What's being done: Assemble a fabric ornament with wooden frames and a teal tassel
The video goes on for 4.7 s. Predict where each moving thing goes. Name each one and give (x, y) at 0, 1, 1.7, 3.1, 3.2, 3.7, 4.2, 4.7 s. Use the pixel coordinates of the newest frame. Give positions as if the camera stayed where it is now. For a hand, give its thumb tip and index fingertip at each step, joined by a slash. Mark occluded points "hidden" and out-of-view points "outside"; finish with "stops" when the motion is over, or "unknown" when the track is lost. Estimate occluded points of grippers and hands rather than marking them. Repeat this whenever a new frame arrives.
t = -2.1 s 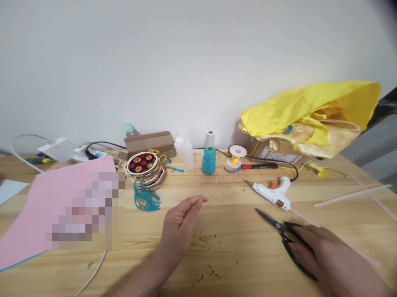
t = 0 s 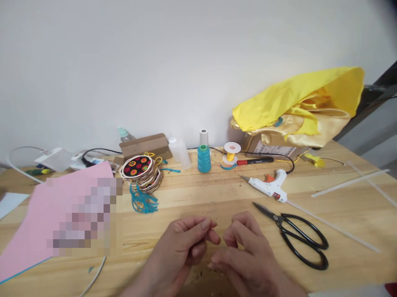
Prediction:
black scissors: (290, 229) (290, 229) (290, 229) (281, 224) (282, 224) (251, 229) (229, 235) (224, 234)
sewing needle: (208, 219) (196, 205) (195, 205) hidden hidden hidden hidden hidden
thin sewing thread: (210, 247) (204, 230) (203, 229) (195, 236) (196, 236) (198, 232) (197, 237) (198, 237)
left hand: (213, 220)/(217, 229) (200, 207)/(204, 209) (197, 206)/(202, 208) (193, 203)/(196, 206) (194, 203)/(198, 206) (195, 202)/(200, 207) (194, 209)/(199, 216) (200, 214)/(208, 220)
right hand: (219, 250)/(218, 265) outside/(207, 294) outside (290, 232)/(284, 221) (293, 233)/(286, 223) (252, 241)/(247, 229) (222, 259)/(237, 253) (220, 250)/(228, 255)

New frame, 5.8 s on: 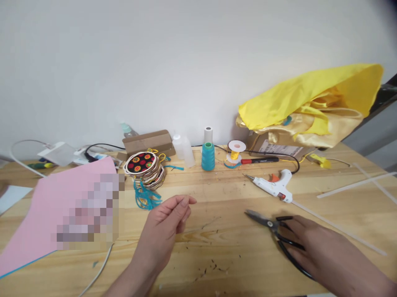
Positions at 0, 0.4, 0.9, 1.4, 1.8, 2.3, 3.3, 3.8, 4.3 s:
black scissors: (278, 232) (296, 231) stops
sewing needle: hidden hidden hidden (208, 214) (186, 191) (212, 193) (221, 197) (223, 182) (223, 179)
thin sewing thread: (198, 237) (209, 231) (207, 214) (209, 213) (196, 206) (217, 204) (222, 197) (231, 186) (228, 201)
left hand: (189, 198)/(195, 201) (186, 193)/(209, 197) (196, 205)/(211, 197) (208, 214)/(210, 227) (184, 196)/(186, 196) (216, 194)/(218, 197) (220, 200)/(223, 200) (225, 189)/(227, 189) (223, 186)/(226, 186)
right hand: (288, 242)/(282, 237) (249, 219)/(242, 216) (207, 213)/(209, 228) (211, 204)/(213, 215) (212, 221)/(211, 221) (223, 208)/(223, 217) (225, 193)/(224, 200) (260, 173)/(250, 166) (245, 221)/(241, 228)

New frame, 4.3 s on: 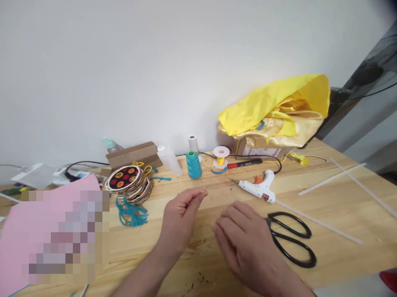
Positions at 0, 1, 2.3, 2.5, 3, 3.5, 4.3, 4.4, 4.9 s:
sewing needle: (204, 188) (156, 134) hidden hidden (186, 225) (188, 234) (181, 230) (183, 228) (178, 216)
thin sewing thread: (209, 210) (171, 198) (172, 253) (180, 250) (188, 230) (187, 234) (185, 228) (184, 241) (184, 253)
left hand: (204, 195)/(208, 194) (159, 139)/(167, 139) (148, 236)/(156, 238) (166, 223)/(174, 224) (186, 229)/(196, 231) (191, 235)/(197, 253) (190, 232)/(210, 252) (188, 228)/(200, 245) (182, 222)/(187, 229)
right hand: (226, 229)/(222, 236) (205, 162)/(196, 175) (263, 194)/(266, 191) (265, 189)/(269, 188) (188, 227)/(188, 219) (183, 229)/(193, 235) (195, 214)/(193, 223) (197, 231)/(188, 244) outside

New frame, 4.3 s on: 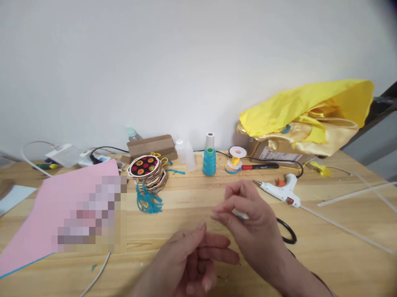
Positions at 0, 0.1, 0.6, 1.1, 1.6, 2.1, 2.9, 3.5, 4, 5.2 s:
black scissors: (283, 231) (283, 231) (283, 231) (283, 231) (283, 231) (283, 231) (262, 232) (253, 250) hidden (236, 243)
sewing needle: (204, 220) (205, 218) (199, 207) (199, 205) (204, 214) (208, 227) hidden hidden hidden hidden
thin sewing thread: (209, 219) (207, 230) (205, 243) (206, 236) (212, 238) (210, 227) (200, 238) (202, 239) (199, 234) (206, 235)
left hand: (214, 223)/(232, 245) (211, 220)/(222, 237) (203, 213)/(207, 220) (202, 211)/(206, 217) (206, 217)/(209, 225) (210, 228)/(211, 247) (200, 215)/(204, 220) (182, 200)/(204, 206) (175, 201)/(204, 207) (206, 220)/(210, 218)
right hand: (219, 207)/(218, 215) (220, 223)/(212, 234) (206, 288)/(212, 288) (199, 275)/(199, 284) (233, 235)/(224, 233) (214, 220)/(219, 231) (278, 242)/(263, 223) (251, 268)/(242, 272) unknown

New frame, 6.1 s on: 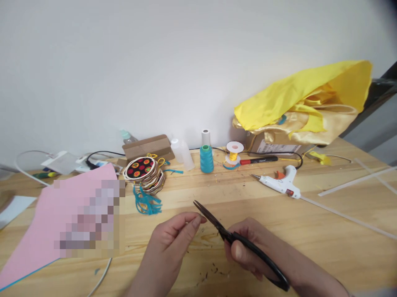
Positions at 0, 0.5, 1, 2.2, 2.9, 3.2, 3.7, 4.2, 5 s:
black scissors: (234, 241) (281, 233) (306, 229) stops
sewing needle: hidden hidden hidden (202, 215) (181, 192) (198, 188) (200, 188) (197, 188) (196, 188)
thin sewing thread: (203, 235) (201, 211) (213, 224) (204, 212) (198, 194) (205, 192) (205, 195) (202, 198) (206, 188)
left hand: (203, 218)/(207, 218) (193, 208)/(197, 211) (213, 216)/(217, 222) (199, 217)/(203, 223) (183, 197)/(189, 201) (203, 191)/(207, 194) (204, 192)/(209, 196) (201, 192)/(208, 192) (201, 192)/(206, 191)
right hand: (229, 249)/(247, 264) (292, 242)/(287, 241) (230, 220)/(223, 207) (206, 203)/(207, 210) (212, 192)/(211, 199) (212, 190)/(210, 197) (209, 197)/(205, 201) (209, 199)/(205, 206) (212, 191)/(207, 190)

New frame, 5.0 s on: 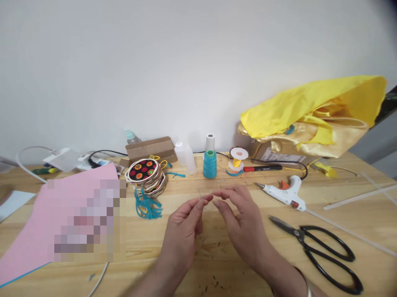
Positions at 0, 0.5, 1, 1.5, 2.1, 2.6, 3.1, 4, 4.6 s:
sewing needle: (200, 195) (211, 205) (212, 207) (215, 206) (217, 68) hidden hidden hidden hidden
thin sewing thread: (211, 196) (212, 204) (213, 209) (216, 208) (207, 120) (219, 147) (233, 179) (222, 229) (210, 254)
left hand: (205, 200)/(209, 198) (214, 207)/(217, 222) (214, 209)/(214, 228) (212, 210)/(220, 217) (195, 198)/(189, 181) (198, 204)/(193, 191) (224, 240)/(229, 263) (225, 248)/(229, 259) (213, 226)/(215, 229)
right hand: (217, 200)/(211, 198) (212, 200)/(213, 209) (211, 206)/(208, 204) (213, 198)/(213, 205) (210, 77)/(217, 87) unknown

